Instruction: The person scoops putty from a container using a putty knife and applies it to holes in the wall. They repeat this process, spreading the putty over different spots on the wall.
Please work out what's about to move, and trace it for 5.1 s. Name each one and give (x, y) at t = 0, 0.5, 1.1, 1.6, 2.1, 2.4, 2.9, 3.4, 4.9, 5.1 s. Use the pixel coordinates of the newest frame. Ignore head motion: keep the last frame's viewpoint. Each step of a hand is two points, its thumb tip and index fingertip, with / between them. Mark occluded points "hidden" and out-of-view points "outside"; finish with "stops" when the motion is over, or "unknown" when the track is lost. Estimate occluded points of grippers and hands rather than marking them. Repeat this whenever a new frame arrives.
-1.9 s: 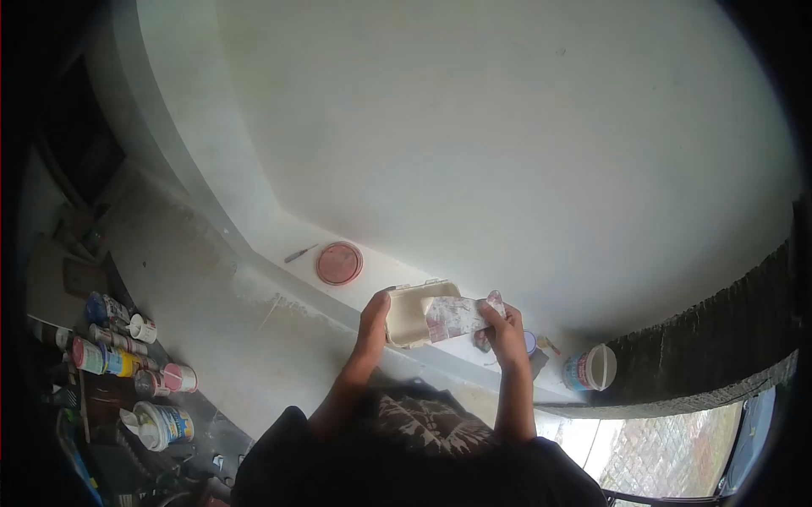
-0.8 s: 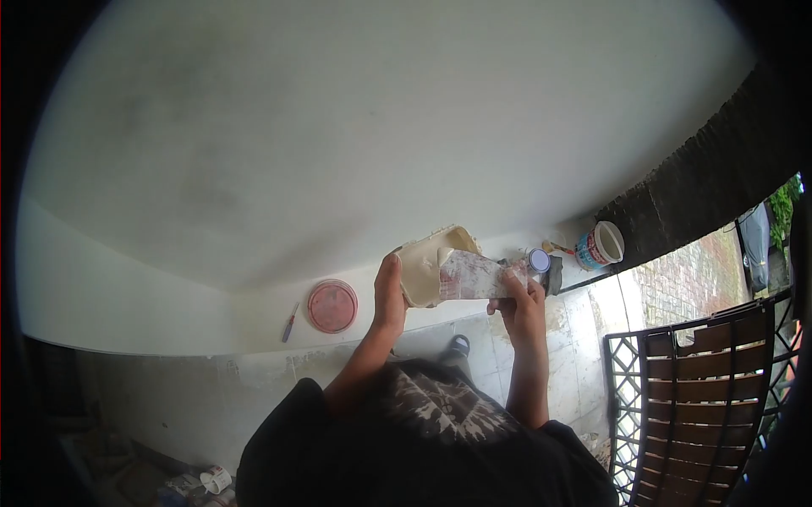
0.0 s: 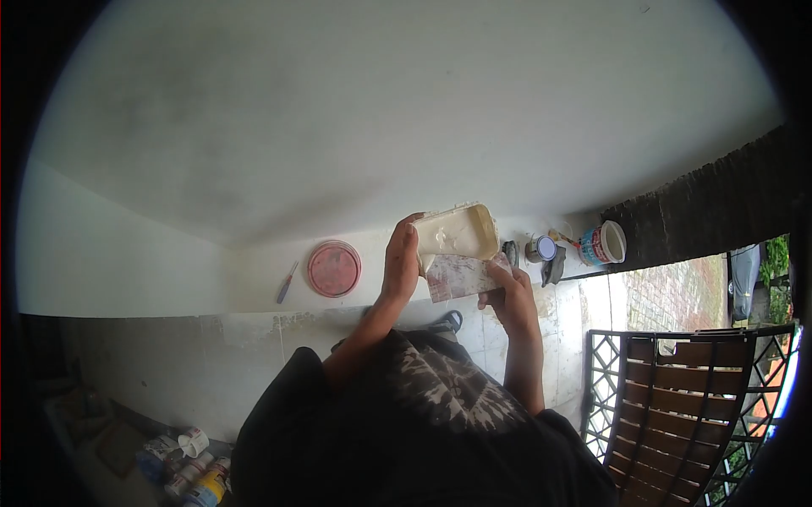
cream plastic putty container: (457, 237) (461, 246) (391, 264) (317, 297) (328, 315) (334, 313) stops
wide metal putty knife: (467, 276) (497, 266) (679, 123) (639, 54) (615, 40) (613, 42) (632, 43) (629, 44) (605, 61) (608, 55)
left hand: (410, 224)/(423, 218) (415, 229)/(434, 225) (334, 263)/(359, 249) (271, 324)/(288, 297) (294, 353)/(290, 327) (301, 354)/(295, 330) (298, 350)/(292, 325) (298, 345)/(293, 323) (300, 347)/(295, 322) (299, 353)/(294, 326)
right hand: (494, 263)/(481, 270) (523, 261)/(514, 259) (686, 166)/(682, 141) (614, 80)/(639, 64) (595, 75)/(611, 47) (593, 73)/(611, 50) (608, 64)/(631, 54) (610, 69)/(632, 53) (586, 87)/(606, 72) (589, 83)/(610, 65)

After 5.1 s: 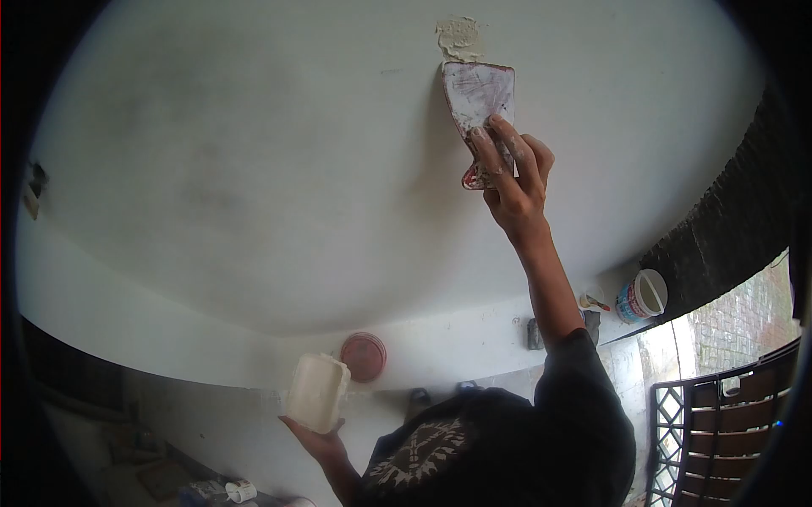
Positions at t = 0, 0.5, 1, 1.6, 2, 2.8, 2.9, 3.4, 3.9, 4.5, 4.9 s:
cream plastic putty container: (317, 393) (319, 391) (321, 394) (322, 394) (323, 392) (324, 390) (325, 389) (326, 385) (317, 383) (308, 378) (307, 384)
wide metal putty knife: (481, 118) (479, 89) (561, 82) (507, 72) (521, 77) (512, 70) (533, 67) (501, 66) (489, 112) (516, 53) (573, 62)
left hand: (281, 420)/(291, 402) (307, 412)/(295, 402) (292, 420)/(299, 405) (282, 423)/(297, 404) (285, 421)/(298, 401) (286, 419)/(298, 398) (286, 418)/(303, 396) (284, 413)/(302, 391) (276, 408)/(294, 390) (274, 400)/(286, 385) (273, 405)/(285, 390)
right hand: (481, 159)/(473, 134) (485, 133)/(471, 101) (569, 122)/(562, 100) (535, 89)/(523, 94) (547, 92)/(538, 97) (539, 85)/(534, 94) (556, 85)/(550, 91) (513, 104)/(506, 74) (510, 149)/(493, 113) (541, 64)/(535, 74) (582, 95)/(575, 85)

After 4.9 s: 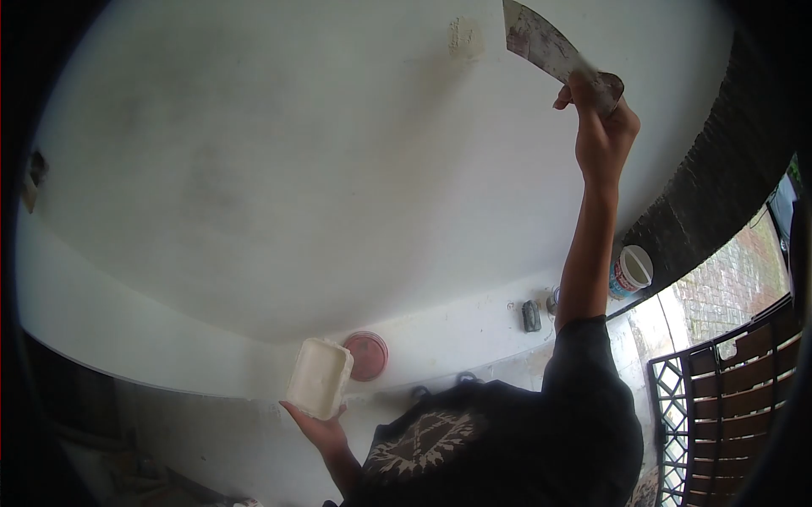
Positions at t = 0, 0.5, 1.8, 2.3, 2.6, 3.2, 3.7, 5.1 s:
wide metal putty knife: (557, 53) (489, 93) (483, 58) (497, 83) (476, 49) (482, 51) (506, 43) (471, 42)
left hand: (287, 402)/(297, 387) (294, 407)/(292, 397) (278, 407)/(290, 389) (292, 408)/(290, 399) (297, 407)/(284, 400) (278, 408)/(289, 392) (296, 408)/(288, 395) (289, 415)/(297, 396)
right hand: (565, 77)/(559, 70) (505, 133)/(491, 104) (496, 98)/(486, 64) (507, 124)/(497, 90) (500, 96)/(476, 60) (495, 96)/(480, 60) (523, 78)/(506, 42) (501, 79)/(474, 40)

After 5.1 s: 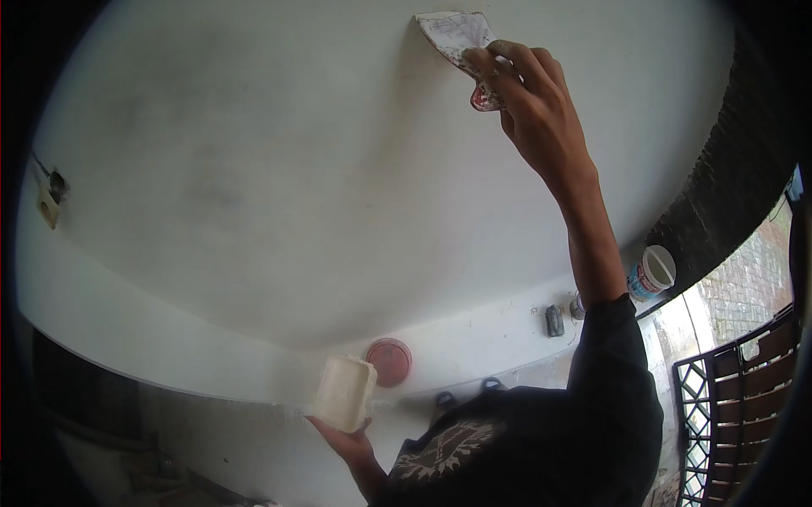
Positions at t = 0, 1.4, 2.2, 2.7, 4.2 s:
cream plastic putty container: (344, 394) (304, 412) (283, 398) (291, 394) (295, 396)
wide metal putty knife: (467, 52) (426, 101) (409, 91) (416, 99) (386, 162)
left hand: (309, 419)/(318, 401) (268, 432)/(287, 415) (251, 410)/(266, 396) (290, 412)/(265, 396) (260, 411)/(280, 397)
right hand: (502, 86)/(468, 50) (454, 144)/(416, 107) (439, 128)/(400, 102) (438, 142)/(406, 110) (418, 193)/(396, 170)

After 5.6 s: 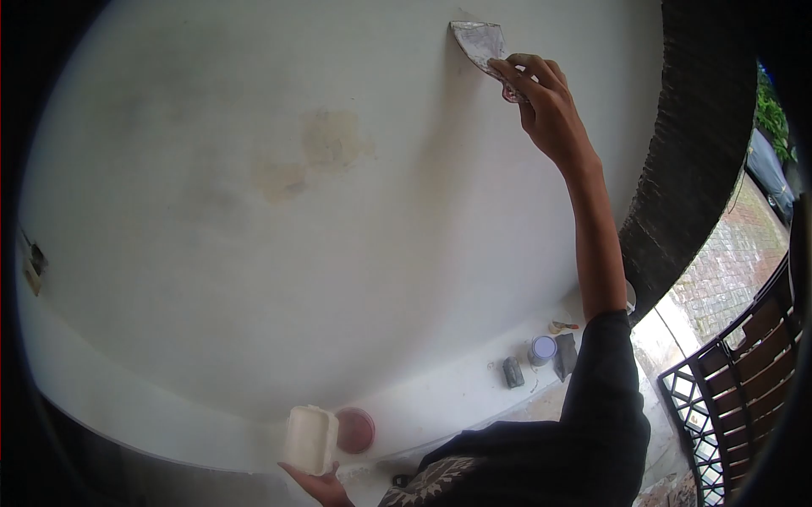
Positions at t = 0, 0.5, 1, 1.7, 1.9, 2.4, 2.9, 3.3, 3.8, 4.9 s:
wide metal putty knife: (486, 53) (493, 39) (512, 24) (493, 57) (489, 113) (484, 61) (499, 133) (484, 114) (503, 18) (488, 96)
left hand: (279, 467)/(287, 450) (304, 463)/(286, 452) (281, 470)/(290, 452) (311, 461)/(292, 453) (297, 468)/(295, 457) (306, 470)/(293, 460) (288, 477)/(295, 456) stops
right hand: (518, 86)/(493, 65) (511, 73)/(498, 43) (540, 54)/(520, 25) (514, 91)/(498, 69) (503, 145)/(490, 124) (502, 93)/(487, 73) (511, 165)/(500, 137) (490, 151)/(483, 121) (522, 52)/(509, 16) (519, 107)/(500, 93)

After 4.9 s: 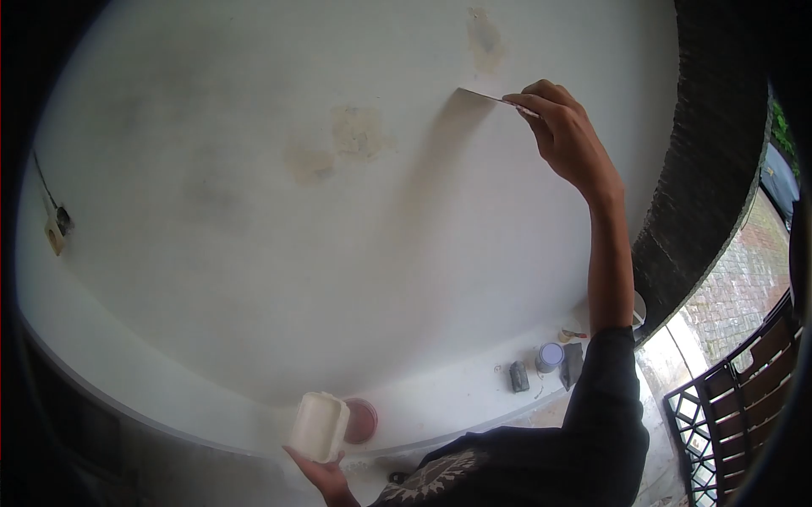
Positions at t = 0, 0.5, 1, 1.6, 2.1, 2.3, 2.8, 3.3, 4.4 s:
cream plastic putty container: (320, 427) (320, 432) (321, 424) (324, 421) (319, 419) (323, 415) (332, 415) (327, 416) (321, 416)
wide metal putty knife: (497, 100) (498, 52) (497, 9) (513, 1) (515, 46) (490, 77) (495, 41) (486, 40) (479, 29)
left hand: (286, 451)/(295, 436) (296, 457)/(293, 442) (294, 448)/(295, 438) (291, 445)/(302, 427) (284, 442)/(299, 428) (284, 437)/(300, 422) (291, 436)/(309, 420) (289, 441)/(305, 423) (285, 440)/(301, 422)
right hand: (525, 111)/(508, 98) outside (529, 24)/(511, 7) (542, 18)/(523, 2) (535, 75)/(522, 51) (496, 113)/(487, 89) (514, 75)/(498, 48) (503, 76)/(485, 49) (488, 64)/(481, 36)

